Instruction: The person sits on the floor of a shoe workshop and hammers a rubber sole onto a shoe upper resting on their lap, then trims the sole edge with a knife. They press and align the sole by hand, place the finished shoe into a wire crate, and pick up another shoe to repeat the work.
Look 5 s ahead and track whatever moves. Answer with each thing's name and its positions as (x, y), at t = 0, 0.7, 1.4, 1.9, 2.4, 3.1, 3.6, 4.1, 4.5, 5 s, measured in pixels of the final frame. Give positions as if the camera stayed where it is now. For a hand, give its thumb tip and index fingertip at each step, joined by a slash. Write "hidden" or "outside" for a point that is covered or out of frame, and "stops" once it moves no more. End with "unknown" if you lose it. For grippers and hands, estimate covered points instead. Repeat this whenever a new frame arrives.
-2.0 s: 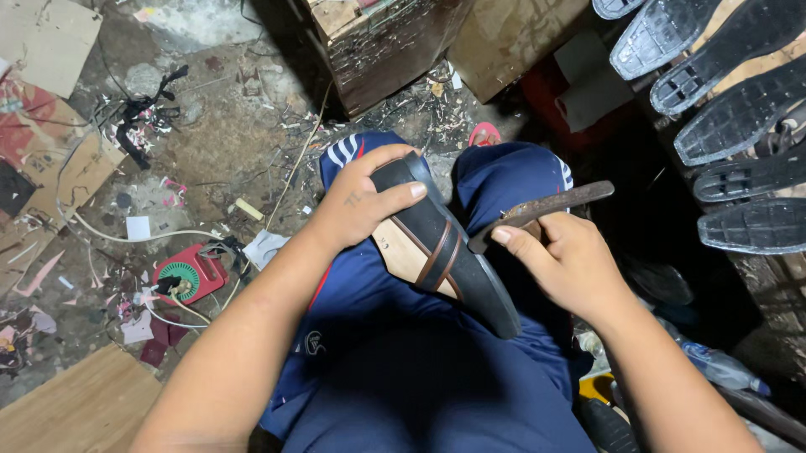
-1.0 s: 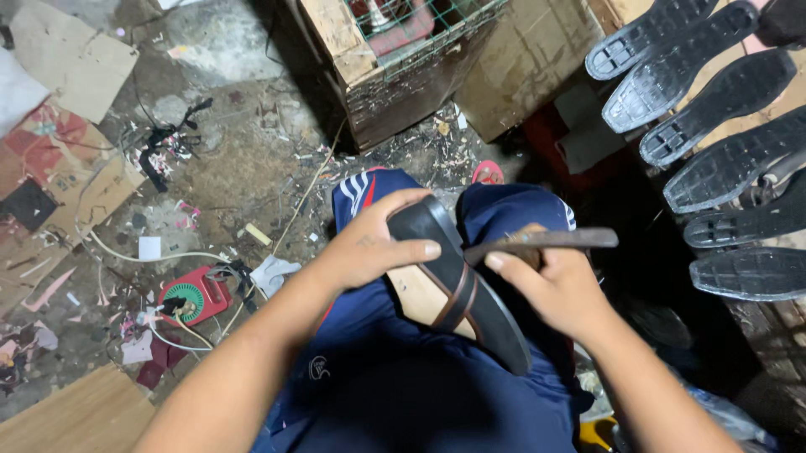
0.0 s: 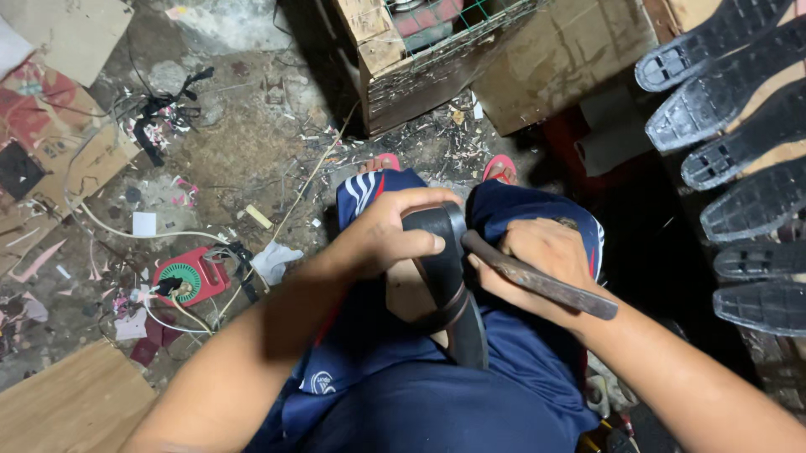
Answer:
black shoe with brown-edged strap on a last: (441, 283) (450, 281) (452, 281) (453, 307) (495, 387) (483, 412) (443, 333) (435, 303) (430, 282) (427, 268)
cobbler's hammer: (534, 277) (556, 238) (535, 222) (645, 302) (650, 451) outside (587, 384) (540, 340) (518, 324) (498, 309)
left hand: (436, 246)/(461, 209) (453, 255)/(475, 223) (458, 260)/(478, 231) (448, 321)/(500, 259) (491, 426)/(555, 372) (482, 440)/(529, 409) (460, 315)/(500, 278) (461, 258)/(495, 237) (456, 224)/(486, 213) (454, 218)/(478, 206)
right hand: (474, 264)/(513, 262) (496, 250)/(541, 243) (479, 240)/(506, 225) (614, 345)/(650, 293) (578, 432)/(583, 381) (539, 441)/(538, 404) (527, 360)/(535, 324) (497, 312)/(502, 289) (483, 298)/(486, 272) (479, 288)/(472, 251)

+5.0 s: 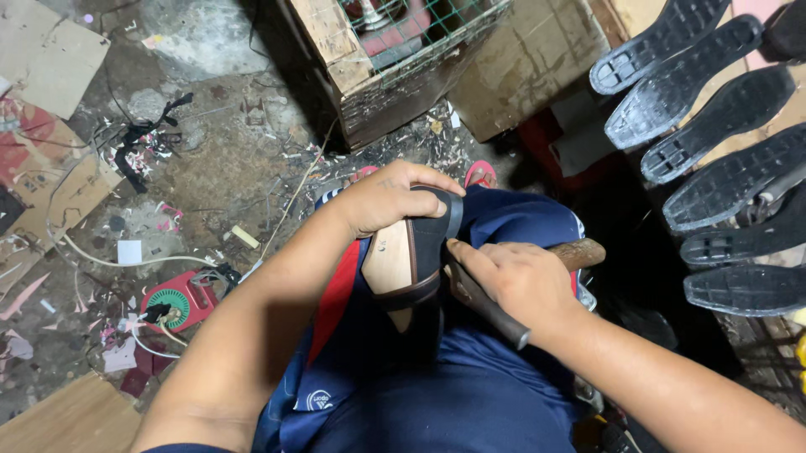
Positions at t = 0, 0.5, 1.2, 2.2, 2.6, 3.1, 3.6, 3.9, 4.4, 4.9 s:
black shoe with brown-edged strap on a last: (413, 267) (449, 313) (442, 360) (445, 370) (413, 334) (459, 261) (462, 252) stops
cobbler's hammer: (489, 302) (647, 383) outside (620, 452) outside (540, 389) (525, 376) (538, 360) (538, 340) (537, 323)
left hand: (436, 213)/(460, 199) (462, 378)/(464, 267) (450, 405)/(478, 335) (459, 411)/(460, 340) (385, 341)/(429, 328) (447, 253)/(469, 260) (448, 258)/(464, 257) (453, 263)/(468, 261) stops
right hand: (467, 282)/(456, 244) (571, 382)/(572, 322) (518, 413)/(524, 376) (526, 418)/(522, 375) outside/(508, 432) (500, 370)/(508, 342) (486, 355)/(491, 330) (499, 351)/(499, 328) (498, 336)/(497, 317) (498, 320)/(497, 305)

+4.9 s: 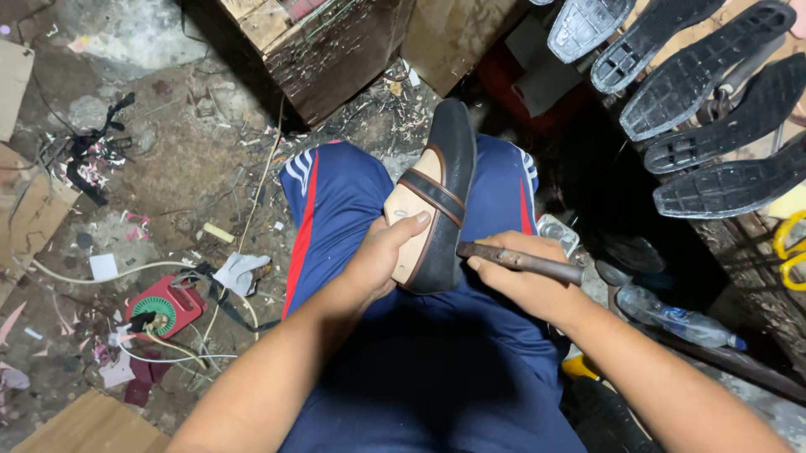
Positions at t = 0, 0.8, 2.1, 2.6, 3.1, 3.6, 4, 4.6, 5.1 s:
black shoe with brown-edged strap on a last: (436, 199) (399, 196) (336, 240) (365, 248) (366, 245) (368, 245) (367, 241) (369, 241) (374, 225)
cobbler's hammer: (516, 260) (513, 233) (497, 317) (470, 286) (524, 358) (510, 370) (516, 373) (465, 257) (492, 294)
left hand: (424, 216)/(439, 209) (384, 213)/(405, 198) (313, 255)/(348, 232) (351, 264)/(385, 243) (345, 259)/(381, 240) (355, 263)/(381, 240) (348, 254)/(382, 238) (357, 258)/(378, 232) (299, 239)/(328, 182)
right hand: (475, 264)/(473, 249) (506, 248)/(511, 223) (447, 309)/(455, 288) (429, 277)/(450, 274) (477, 342)/(499, 342) (458, 337)/(493, 347) (476, 353)/(502, 356) (426, 255)/(453, 260) (452, 321)/(472, 287)

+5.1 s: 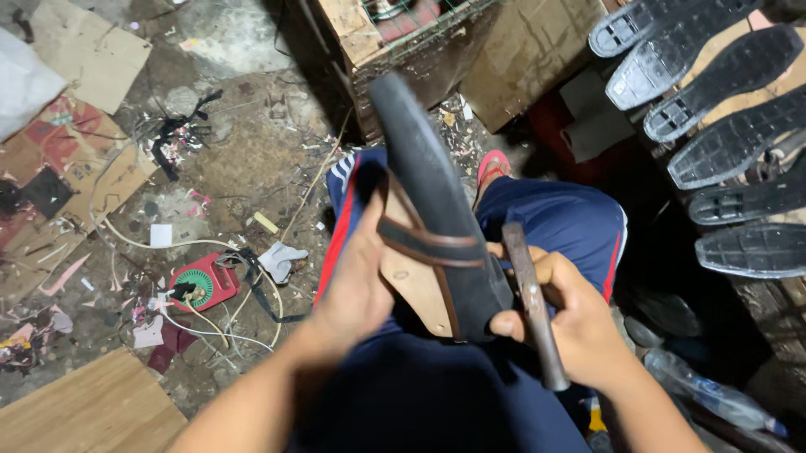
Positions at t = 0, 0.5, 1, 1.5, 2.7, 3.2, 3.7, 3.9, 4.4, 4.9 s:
black shoe with brown-edged strap on a last: (435, 220) (403, 250) (404, 251) (413, 248) (441, 245) (474, 278) (470, 243) (476, 243) (489, 251) (486, 252)
cobbler's hammer: (533, 302) (488, 302) (466, 236) (464, 206) (516, 238) (624, 201) (570, 297) (589, 296) (586, 295) (660, 274)
left hand: (371, 219)/(401, 177) (401, 163)/(401, 164) (390, 152)/(389, 162) (407, 157)/(393, 148) (446, 234)/(434, 164) (508, 334)/(496, 221) (493, 298)/(501, 201) (457, 282)/(456, 196) (473, 286)/(474, 215) (447, 271)/(430, 199)
right hand: (491, 321)/(514, 293) (456, 296)/(477, 295) (429, 228)/(460, 232) (429, 204)/(458, 213) (469, 254)/(491, 234) (570, 199)/(563, 174) (512, 298)/(538, 248) (553, 295)/(561, 249) (554, 291)/(572, 253) (626, 294)/(630, 270)

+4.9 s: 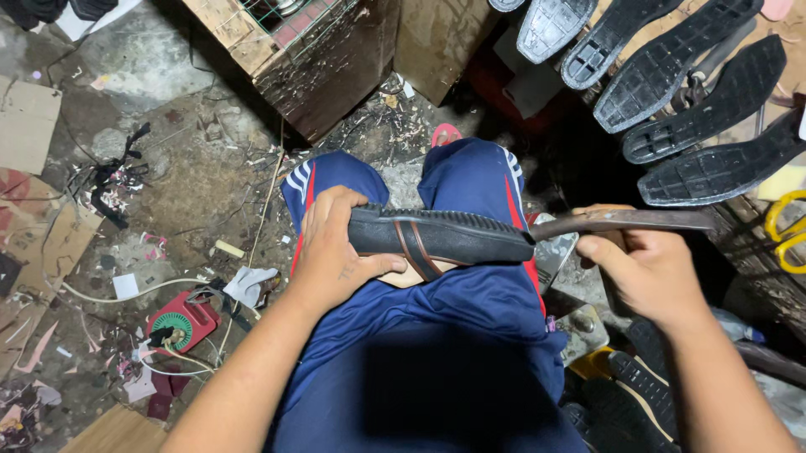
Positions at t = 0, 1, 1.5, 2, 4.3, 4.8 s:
black shoe with brown-edged strap on a last: (435, 239) (421, 243) (416, 239) (424, 189) hidden hidden
cobbler's hammer: (613, 223) (450, 185) (613, 137) (765, 115) (792, 98) (792, 98)
left hand: (400, 267)/(363, 197) (401, 264)/(363, 199) (448, 297)/(436, 213) (437, 177)/(436, 152) (350, 165)/(337, 149) (355, 162)/(340, 143)
right hand: (583, 250)/(584, 224) (415, 225)/(436, 212) (611, 118)/(626, 96) (730, 88)/(777, 54) outside unknown

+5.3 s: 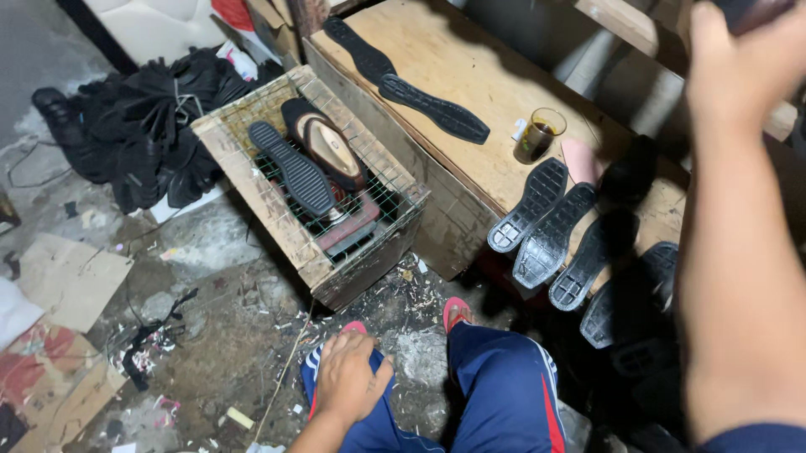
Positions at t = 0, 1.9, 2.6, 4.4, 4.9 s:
soleless shoe with pink underside: hidden (356, 394) (369, 377) (365, 380) (356, 360)
black ribbed rubber sole: hidden hidden (501, 411) (476, 154) (482, 153)
left hand: (389, 359)/(374, 343) (338, 343)/(375, 347) (365, 340)/(376, 310) (355, 344)/(374, 342) (349, 338)/(373, 330)

